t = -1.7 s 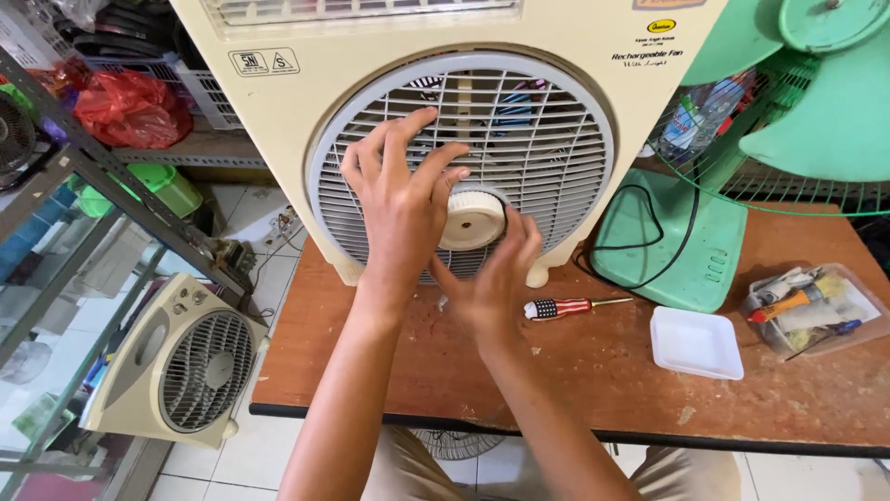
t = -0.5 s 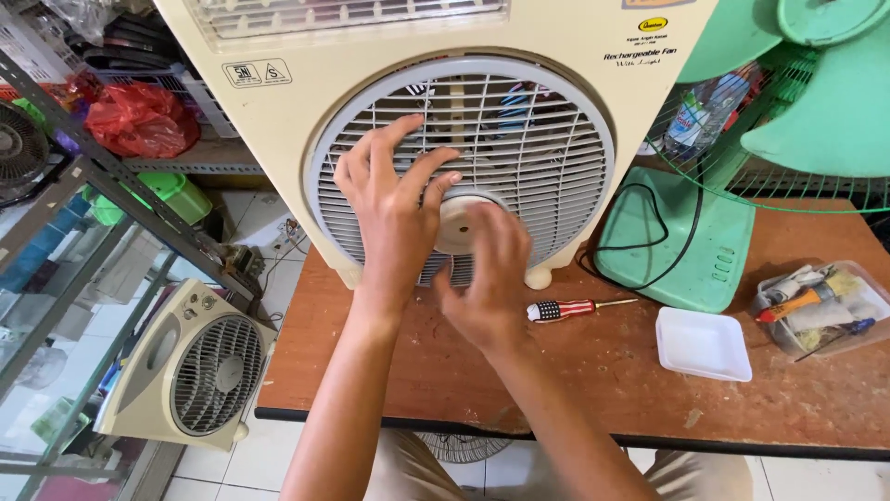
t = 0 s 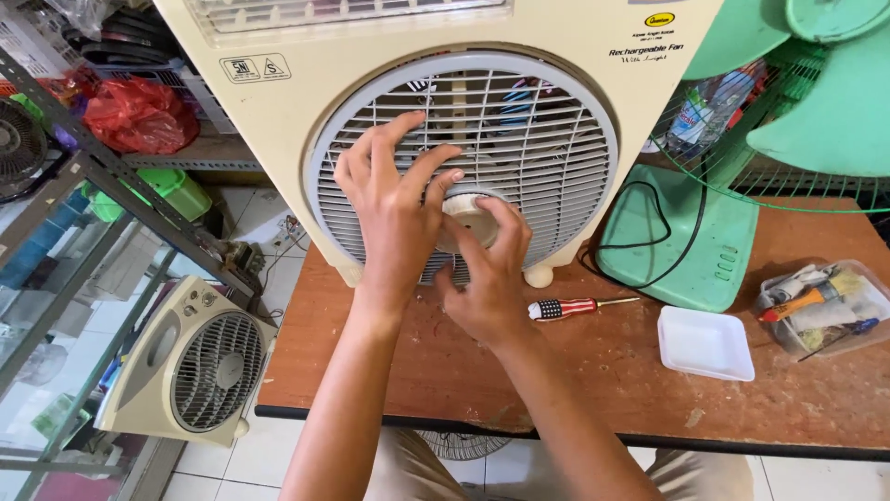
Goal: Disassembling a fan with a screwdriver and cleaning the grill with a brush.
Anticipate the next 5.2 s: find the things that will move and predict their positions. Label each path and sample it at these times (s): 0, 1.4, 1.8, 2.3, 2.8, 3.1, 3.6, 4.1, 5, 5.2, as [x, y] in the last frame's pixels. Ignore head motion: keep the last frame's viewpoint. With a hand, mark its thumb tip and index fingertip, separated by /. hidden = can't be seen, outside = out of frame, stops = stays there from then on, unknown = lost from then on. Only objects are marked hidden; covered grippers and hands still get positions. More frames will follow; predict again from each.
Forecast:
round cream fan knob: [467, 223] [464, 220] [466, 222] [485, 261] [583, 320] [592, 331] stops
flag-pattern screwdriver: [574, 306] [574, 306] [574, 306] [574, 306] [574, 306] [574, 306] [574, 306] [569, 289] [631, 322] [571, 304]
left hand: [464, 164]/[456, 155] [464, 164]/[457, 154] [462, 162]/[455, 154] [462, 165]/[454, 154] [456, 178]/[455, 157] [441, 189]/[430, 160] [444, 212]/[364, 173] [456, 218]/[454, 201] [459, 228]/[454, 210] [459, 221]/[458, 204]
right hand: [451, 263]/[442, 221] [448, 252]/[449, 212] [435, 246]/[483, 204] [454, 300]/[526, 235] [608, 310]/[587, 288] [562, 347]/[590, 306] [568, 302]/[586, 279] [586, 270]/[585, 257] [616, 325]/[678, 320] [551, 310]/[617, 316]

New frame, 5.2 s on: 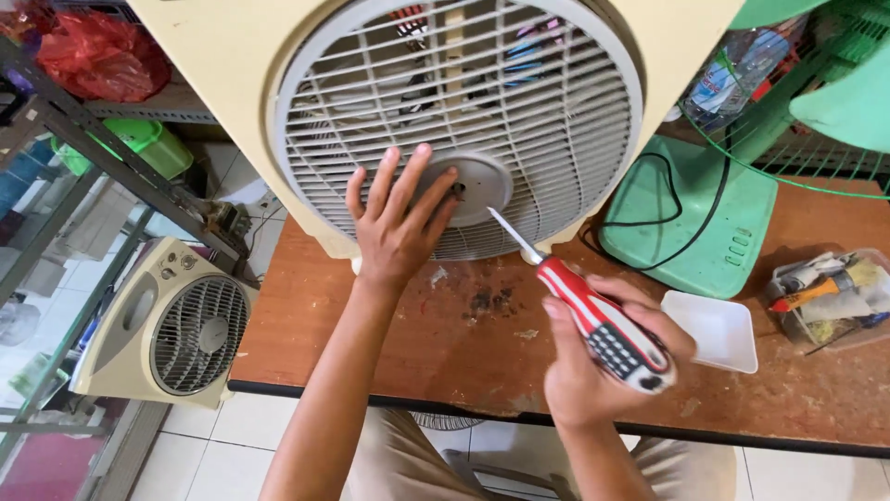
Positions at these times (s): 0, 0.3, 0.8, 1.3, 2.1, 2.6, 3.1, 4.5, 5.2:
flag-pattern screwdriver: [584, 303] [497, 276] [490, 279] [483, 283] [473, 283] [516, 267] stops
left hand: [454, 191]/[453, 170] [454, 188]/[452, 174] [451, 188]/[447, 175] [451, 186]/[449, 177] [456, 184]/[453, 178] [439, 185]/[453, 174] [438, 174]/[448, 178] stops
right hand: [553, 301]/[631, 313] [484, 280]/[545, 291] [483, 287]/[545, 299] [474, 291]/[529, 305] [439, 323]/[474, 291] [535, 323]/[588, 304] [536, 330]/[581, 288] [530, 318]/[571, 294] [527, 311]/[565, 288]

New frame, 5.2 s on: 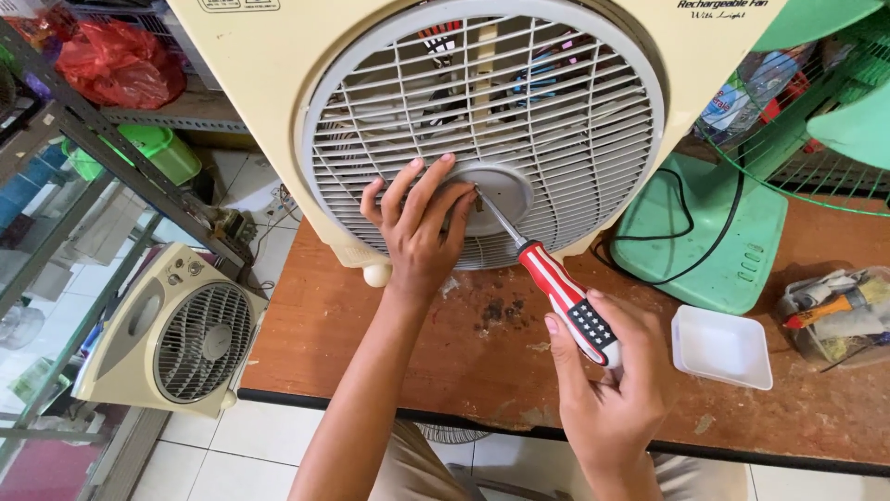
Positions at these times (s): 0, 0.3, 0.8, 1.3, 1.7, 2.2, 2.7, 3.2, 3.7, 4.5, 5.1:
flag-pattern screwdriver: [555, 284] [543, 266] [552, 258] [556, 260] [556, 256] [552, 252] [542, 260] [540, 274] [534, 269] [524, 287] [524, 283]
right hand: [553, 322]/[593, 299] [552, 306]/[564, 284] [559, 296]/[584, 260] [574, 293]/[587, 261] [571, 293]/[587, 250] [589, 279]/[571, 266] [562, 295]/[551, 284] [558, 307]/[568, 276] [565, 316]/[552, 291] [508, 318]/[541, 287] [519, 325]/[544, 277]

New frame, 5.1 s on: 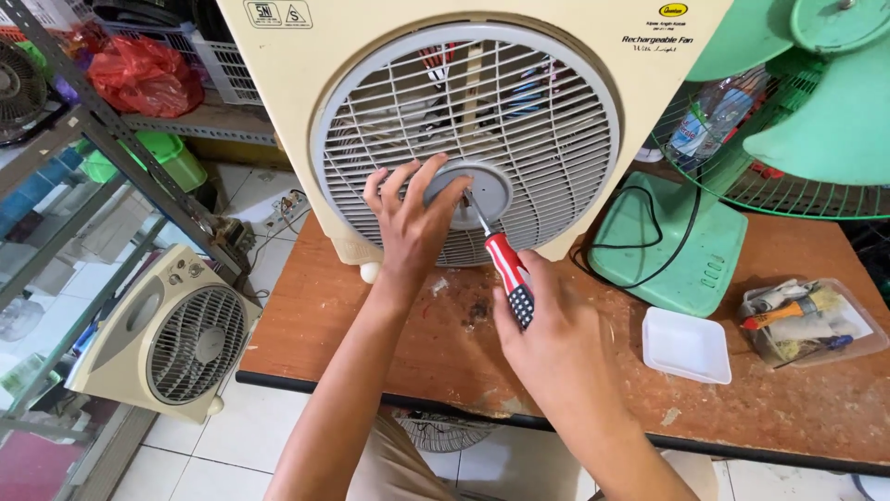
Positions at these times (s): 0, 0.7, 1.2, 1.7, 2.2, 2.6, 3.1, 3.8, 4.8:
flag-pattern screwdriver: [503, 263] [508, 257] [502, 253] [509, 256] [533, 277] [511, 268] [511, 264] [488, 247] [503, 255]
right hand: [499, 299]/[521, 258] [514, 302]/[523, 264] [532, 306]/[496, 275] [525, 282]/[520, 267] [528, 307]/[554, 277] [505, 299]/[529, 270] [505, 291]/[529, 266] [494, 287]/[495, 268] [509, 302]/[518, 274]

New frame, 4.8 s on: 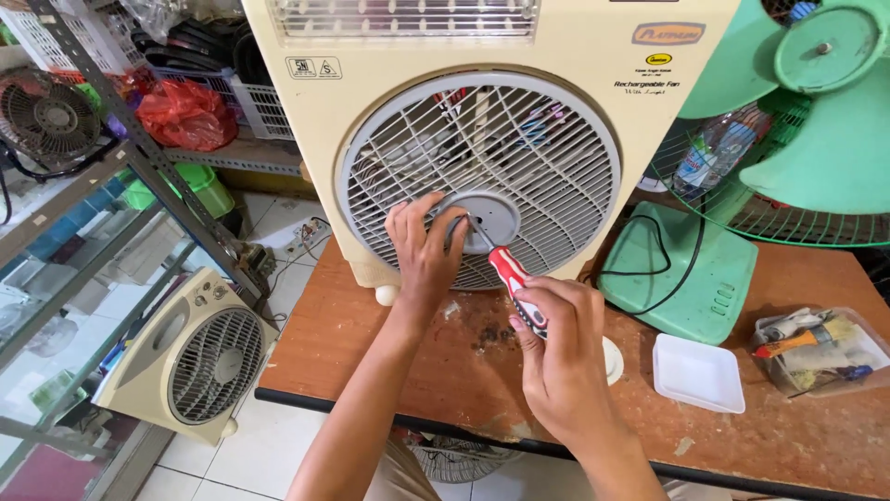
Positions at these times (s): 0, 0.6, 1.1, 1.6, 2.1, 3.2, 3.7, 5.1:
flag-pattern screwdriver: [510, 276] [529, 268] [520, 269] [517, 270] [511, 281] [516, 273] [545, 295] [551, 351]
left hand: [466, 214]/[460, 208] [465, 218]/[459, 209] [466, 218]/[459, 210] [465, 217]/[461, 208] [468, 218]/[463, 211] [463, 218]/[465, 211] [469, 216]/[458, 219] [479, 334]/[488, 322]
right hand: [517, 320]/[525, 293] [542, 309]/[558, 275] [526, 304]/[537, 280] [519, 321]/[520, 287] [515, 313]/[521, 291] [545, 319]/[517, 281] [554, 320]/[563, 303] [553, 372]/[561, 352]

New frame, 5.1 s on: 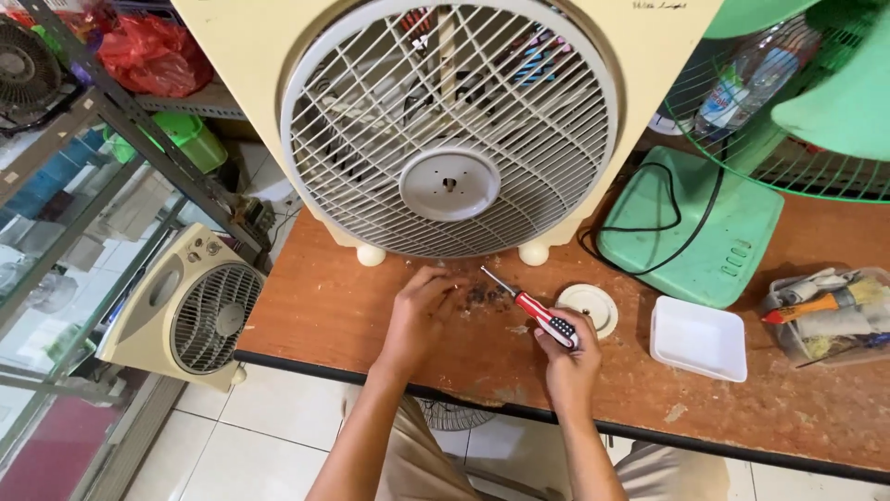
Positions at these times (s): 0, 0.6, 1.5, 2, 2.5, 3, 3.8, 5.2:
round cream fan knob: [587, 310] [587, 310] [597, 312] [529, 309] [614, 327] [823, 300] [806, 239] [829, 240]
flag-pattern screwdriver: [535, 310] [720, 361] [696, 359] [577, 326] [556, 318] [551, 313] [549, 309] [543, 302]
small screw: [455, 287] [576, 302] [643, 334] [683, 353] stops
left hand: [457, 293]/[467, 280] [587, 308]/[599, 294] [607, 341]/[595, 301] [546, 339]/[523, 285] [629, 362]/[613, 302] [576, 361]/[579, 337] [569, 356]/[569, 337] [557, 344]/[564, 334]
right hand: [538, 332]/[547, 312] [707, 389]/[745, 383] [688, 391]/[720, 379] [574, 349]/[593, 335] [622, 348]/[637, 323] [838, 329]/[879, 316] [828, 234]/[841, 239] [658, 354]/[726, 325]

